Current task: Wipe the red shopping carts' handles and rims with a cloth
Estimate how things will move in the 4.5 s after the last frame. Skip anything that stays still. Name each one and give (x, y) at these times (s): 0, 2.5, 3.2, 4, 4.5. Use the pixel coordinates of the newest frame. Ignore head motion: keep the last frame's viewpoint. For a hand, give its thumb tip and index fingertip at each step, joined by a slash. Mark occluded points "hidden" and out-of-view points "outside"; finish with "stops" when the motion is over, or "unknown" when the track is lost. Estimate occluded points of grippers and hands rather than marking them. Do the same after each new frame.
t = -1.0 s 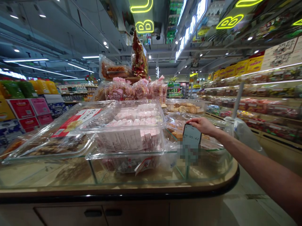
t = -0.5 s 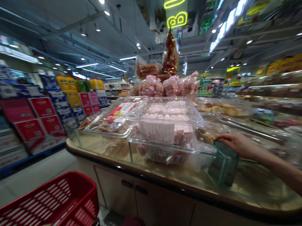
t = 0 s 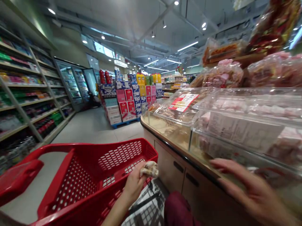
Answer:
small white cloth: (151, 169) (136, 166) (136, 166) (135, 166) (144, 161)
red shopping cart: (92, 179) (104, 181) (105, 182) (106, 180) (108, 180)
left hand: (146, 174)/(150, 166) (108, 187)/(109, 188) (108, 189)/(110, 187) (108, 191)/(111, 185) (109, 193)/(112, 184)
right hand: (202, 195)/(198, 172) (145, 170)/(137, 165) unknown

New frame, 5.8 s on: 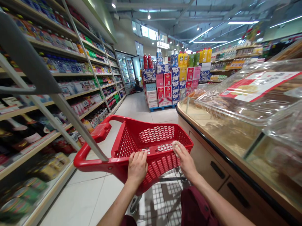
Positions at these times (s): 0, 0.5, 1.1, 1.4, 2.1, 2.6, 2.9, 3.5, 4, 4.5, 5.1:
small white cloth: (176, 146) (179, 145) (168, 150) (177, 148) (192, 149) (191, 153) (190, 155) (184, 155) (172, 157) (142, 186) (109, 180)
red shopping cart: (143, 150) (145, 150) (144, 150) (143, 150) (143, 149) (144, 151) (145, 151) (147, 150) (146, 150) (149, 152) (149, 152)
left hand: (146, 160)/(148, 154) (146, 161)/(148, 154) (146, 161)/(149, 154) (146, 161)/(149, 154) (146, 161)/(149, 154) (146, 161)/(149, 155) (146, 161)/(149, 155) (146, 162)/(148, 156) (146, 163)/(150, 154) (147, 190)/(145, 175) (83, 186)/(86, 177)
right hand: (184, 155)/(177, 146) (182, 155)/(176, 147) (181, 157)/(173, 149) (187, 157)/(179, 148) (197, 162)/(190, 152) unknown

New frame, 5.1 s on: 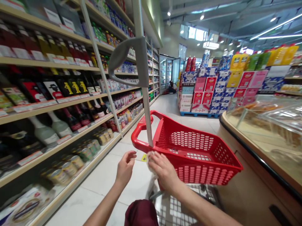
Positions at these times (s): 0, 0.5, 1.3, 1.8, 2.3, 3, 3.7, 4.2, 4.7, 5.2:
small white cloth: (151, 161) (138, 95) (142, 111) (146, 138) (146, 125) (158, 153) (169, 155) (180, 170) (202, 159) (215, 176)
red shopping cart: (189, 154) (186, 155) (185, 154) (186, 154) (187, 153) (189, 154) (191, 155) (187, 151) (184, 148) (180, 149)
left hand: (135, 157)/(135, 152) (140, 147)/(145, 140) (141, 147)/(147, 139) (142, 147)/(147, 138) (142, 146)/(147, 138) (142, 147)/(148, 139) (141, 147)/(147, 137) (165, 167)/(174, 156) (180, 177)/(188, 165) (192, 183)/(201, 172)
right hand: (153, 171)/(147, 167) (148, 112)/(137, 107) (149, 122)/(138, 116) (150, 136)/(141, 131) (154, 137)/(144, 131) (163, 163)/(156, 158) (174, 167)/(167, 162) (185, 173)/(178, 167) (207, 174)/(200, 164) (223, 182)/(213, 172)

